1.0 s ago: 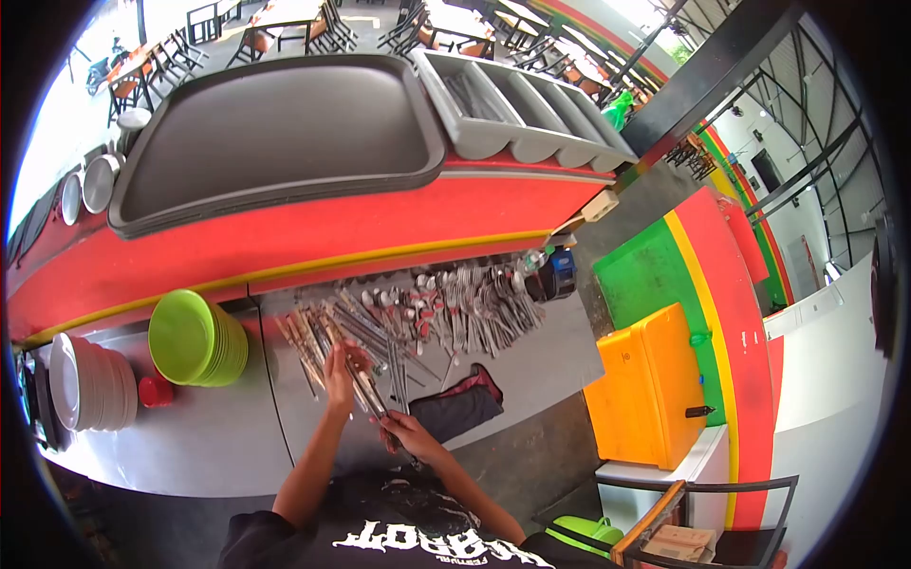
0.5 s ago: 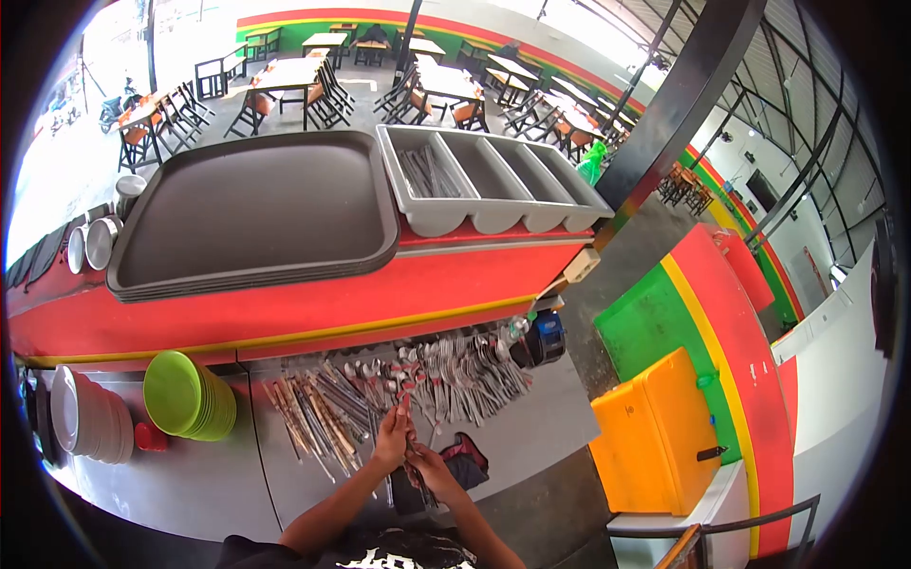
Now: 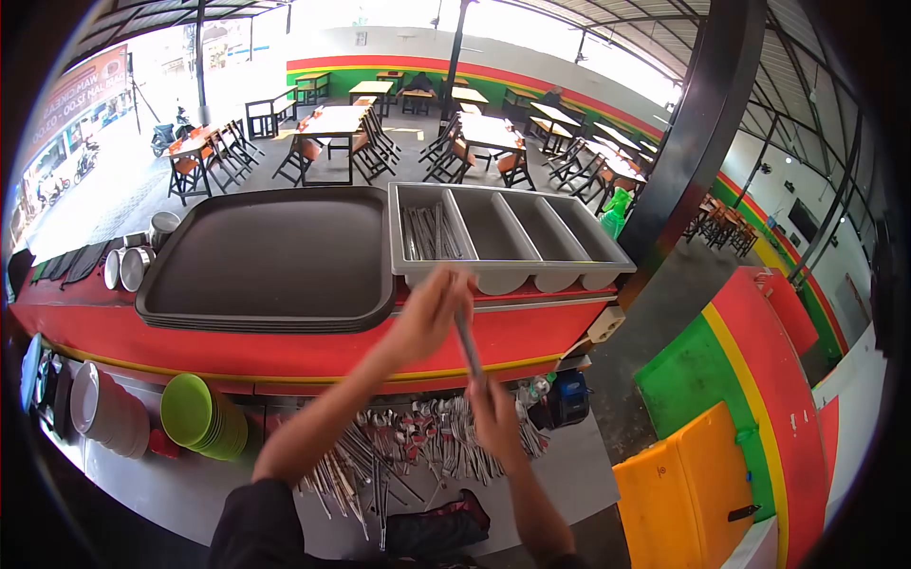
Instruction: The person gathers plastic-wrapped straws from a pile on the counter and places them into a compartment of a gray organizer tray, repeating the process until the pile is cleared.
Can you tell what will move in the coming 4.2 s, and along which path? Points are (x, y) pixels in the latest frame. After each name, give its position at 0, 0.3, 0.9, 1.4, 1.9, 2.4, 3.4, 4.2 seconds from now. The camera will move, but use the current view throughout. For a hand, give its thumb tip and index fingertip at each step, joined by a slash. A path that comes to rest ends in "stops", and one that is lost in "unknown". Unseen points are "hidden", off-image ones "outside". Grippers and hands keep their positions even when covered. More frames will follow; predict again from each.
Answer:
bunch of plastic-wrapped straws: (467, 341) (456, 201) (439, 223) (452, 215) hidden hidden hidden hidden
left hand: (463, 283)/(468, 289) (457, 157)/(450, 154) (438, 188)/(434, 186) (454, 213)/(452, 200) (457, 203)/(445, 207) (460, 166)/(454, 174) (327, 507)/(327, 508) (293, 481)/(289, 485)
right hand: (475, 383)/(474, 393) (461, 223)/(467, 231) (440, 235)/(455, 222) (440, 239)/(454, 228) (438, 242)/(454, 244) (470, 221)/(473, 227) (365, 539)/(367, 533) (314, 483)/(321, 470)

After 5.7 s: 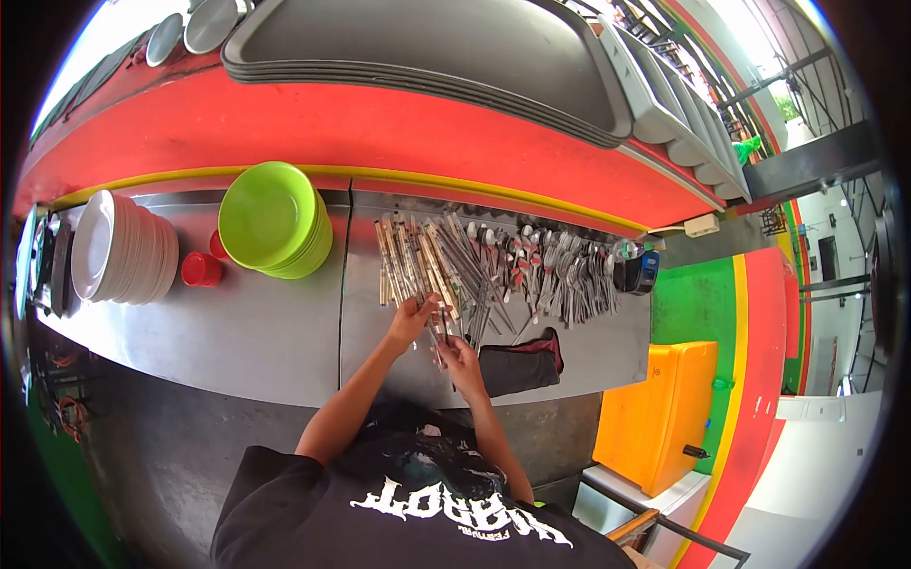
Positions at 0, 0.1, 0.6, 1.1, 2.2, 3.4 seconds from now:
bunch of plastic-wrapped straws: (438, 333) (441, 332) (447, 336) (479, 321) (681, 79) (648, 83)
left hand: (435, 297)/(442, 299) (435, 299)/(447, 302) (450, 295)/(461, 303) (482, 298)/(489, 313) (697, 80)/(664, 63) (654, 70)/(645, 55)
right hand: (441, 344)/(438, 340) (443, 341)/(436, 337) (453, 338)/(441, 342) (485, 336)/(468, 350) (695, 108)/(689, 105) (679, 91)/(669, 90)

